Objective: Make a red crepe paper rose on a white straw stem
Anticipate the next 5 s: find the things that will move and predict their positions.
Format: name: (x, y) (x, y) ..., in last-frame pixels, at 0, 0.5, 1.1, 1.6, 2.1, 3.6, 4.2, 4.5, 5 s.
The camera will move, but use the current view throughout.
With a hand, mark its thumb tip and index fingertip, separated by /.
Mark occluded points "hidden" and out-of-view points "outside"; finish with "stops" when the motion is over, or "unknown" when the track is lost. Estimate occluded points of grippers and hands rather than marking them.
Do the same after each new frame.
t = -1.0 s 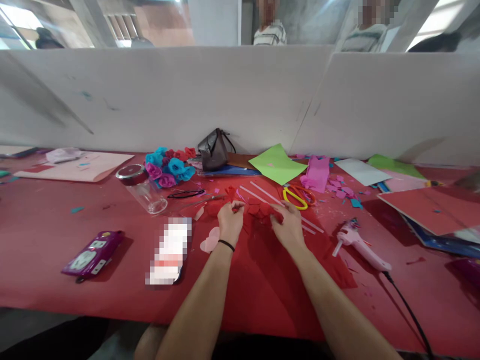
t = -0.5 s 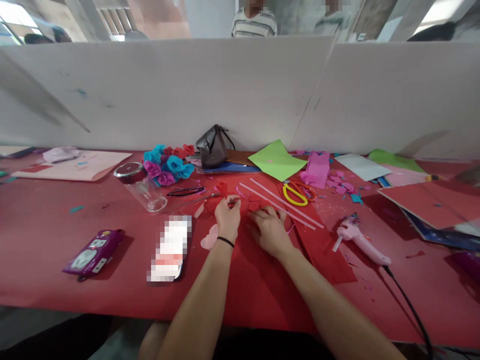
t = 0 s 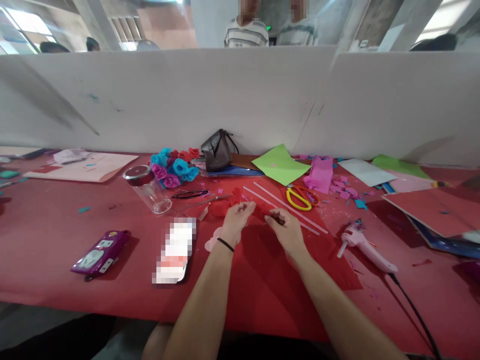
red paper rose on straw stem: (236, 195) (244, 198) (236, 199) (239, 195) (229, 195) (237, 193) (267, 231) (267, 239) (282, 235)
red crepe paper petal: (264, 214) (262, 215) (258, 215) (264, 211) (256, 210) (263, 211) (282, 265) (281, 272) (284, 270)
left hand: (256, 205)/(255, 208) (265, 215)/(262, 216) (253, 219)/(247, 213) (264, 208)/(255, 211) (256, 204)/(250, 206) (264, 207)/(260, 207) (288, 259)/(286, 261) (287, 268)/(284, 268) (285, 266)/(281, 261)
right hand: (265, 217)/(266, 216) (263, 219)/(266, 212) (272, 210)/(270, 209) (274, 206)/(272, 208) (293, 198)/(293, 204) (337, 203)/(330, 206) (380, 260)/(381, 248) outside (366, 256)/(364, 236)

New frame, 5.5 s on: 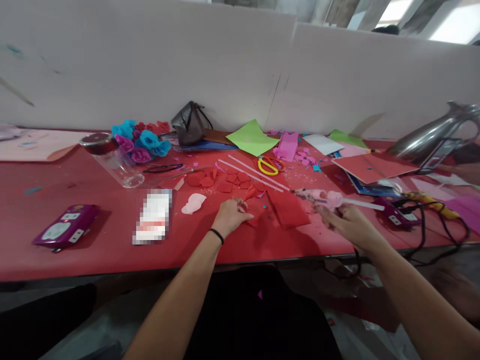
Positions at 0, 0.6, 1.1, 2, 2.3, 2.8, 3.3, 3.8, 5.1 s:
pink hot glue gun: (329, 200) (289, 219) (287, 218) (283, 239) (297, 239) (311, 190) (312, 193) (292, 219) (286, 228)
red paper rose on straw stem: (251, 193) (253, 195) (254, 196) (254, 196) (251, 194) (211, 174) (220, 174) (249, 191) (251, 192)
red crepe paper petal: (252, 221) (253, 223) (253, 224) (253, 222) (250, 222) (224, 201) (234, 196) (252, 217) (252, 218)
left hand: (251, 218)/(246, 212) (252, 218)/(246, 214) (251, 219)/(246, 214) (251, 219)/(246, 213) (250, 218)/(246, 211) (226, 196)/(221, 192) (236, 193)/(237, 190) (250, 213)/(249, 209) (250, 214)/(249, 208)
right hand: (316, 208)/(318, 215) (284, 228)/(300, 241) (283, 226)/(299, 238) (288, 239)/(292, 240) (303, 239)/(306, 239) (315, 193)/(310, 193) (299, 199)/(297, 199) (284, 229)/(278, 227) (281, 236)/(289, 234)

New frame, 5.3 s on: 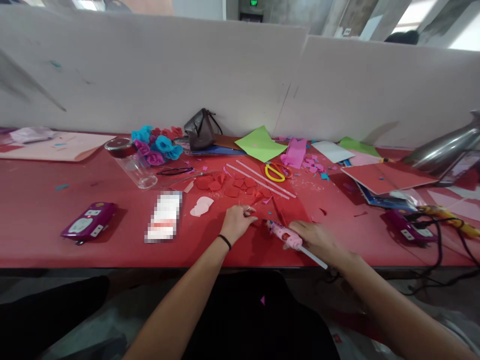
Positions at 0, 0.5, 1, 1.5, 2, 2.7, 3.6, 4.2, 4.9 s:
pink hot glue gun: (289, 237) (313, 202) (320, 206) stops
red paper rose on straw stem: (257, 197) (215, 177) (246, 181) (238, 166) (245, 172) (240, 172) (246, 173) stops
red crepe paper petal: (257, 223) (228, 203) (248, 191) hidden hidden hidden hidden hidden hidden
left hand: (255, 219)/(255, 214) (228, 202)/(223, 195) unknown
right hand: (287, 242)/(295, 240) (322, 209)/(317, 209) (250, 195)/(247, 195) (261, 167)/(260, 171) (264, 165)/(265, 167) (260, 166)/(260, 170) (258, 166)/(256, 171) (260, 165)/(259, 169) (256, 168)/(254, 171)

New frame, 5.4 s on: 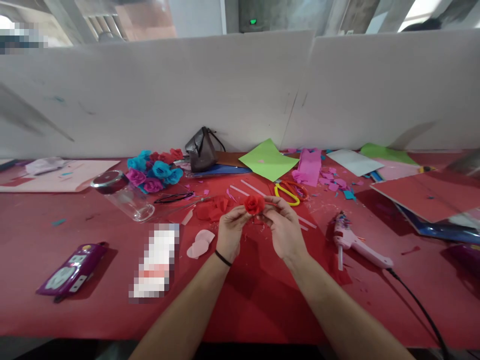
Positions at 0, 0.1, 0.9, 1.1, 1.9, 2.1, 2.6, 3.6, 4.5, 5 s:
red paper rose on straw stem: (254, 205) (255, 205) (255, 207) (256, 207) (257, 206) (258, 207) (257, 207) (253, 200) (258, 196) (257, 198)
right hand: (263, 209)/(265, 202) (258, 211)/(263, 203) (253, 217)/(252, 210) (254, 219)/(252, 210) (253, 218)/(253, 210) (253, 221)/(253, 210) (250, 221)/(252, 208) (254, 213)/(257, 212) (257, 208)/(260, 205) (255, 209)/(258, 207)

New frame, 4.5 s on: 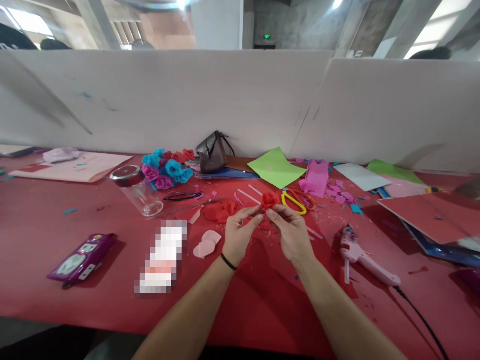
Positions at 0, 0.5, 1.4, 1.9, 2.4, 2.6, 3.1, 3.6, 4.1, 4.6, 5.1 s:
red paper rose on straw stem: (269, 201) (268, 203) (261, 209) (251, 205) (257, 209) (260, 211) (258, 208) (262, 211) (265, 211) (261, 209) (254, 208)
left hand: (263, 217)/(261, 208) (266, 222)/(264, 210) (261, 218)/(258, 211) (255, 214)/(248, 212) (255, 212)/(251, 210) (257, 215)/(254, 211) (256, 214)/(250, 210) (256, 215)/(252, 213) (258, 217)/(255, 214) (258, 216)/(250, 212) (257, 218)/(247, 210)
right hand: (268, 213)/(271, 210) (266, 214)/(268, 212) (266, 218)/(259, 217) (260, 225)/(252, 213) (272, 212)/(265, 214) (272, 211)/(270, 218) (274, 211)/(270, 222) (269, 215)/(268, 226) (273, 213)/(274, 228) (266, 217)/(268, 226) (257, 224)/(256, 219)

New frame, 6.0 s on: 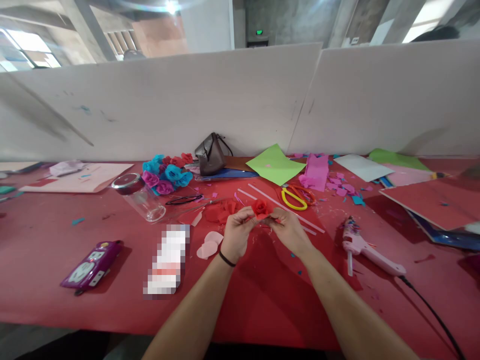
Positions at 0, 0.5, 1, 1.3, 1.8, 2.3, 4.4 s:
red paper rose on straw stem: (261, 208) (269, 216) (273, 218) (246, 196) (207, 188) (229, 191) (303, 193)
left hand: (264, 217)/(263, 215) (260, 218)/(264, 217) (263, 223)/(266, 221) (250, 209)/(244, 206) (218, 197)/(212, 201) (233, 201)/(230, 205) unknown
right hand: (260, 219)/(255, 222) (278, 205)/(269, 210) (280, 203)/(272, 205) (282, 203)/(278, 206) (250, 230)/(249, 231) (248, 228)/(248, 226) (303, 193)/(304, 195)

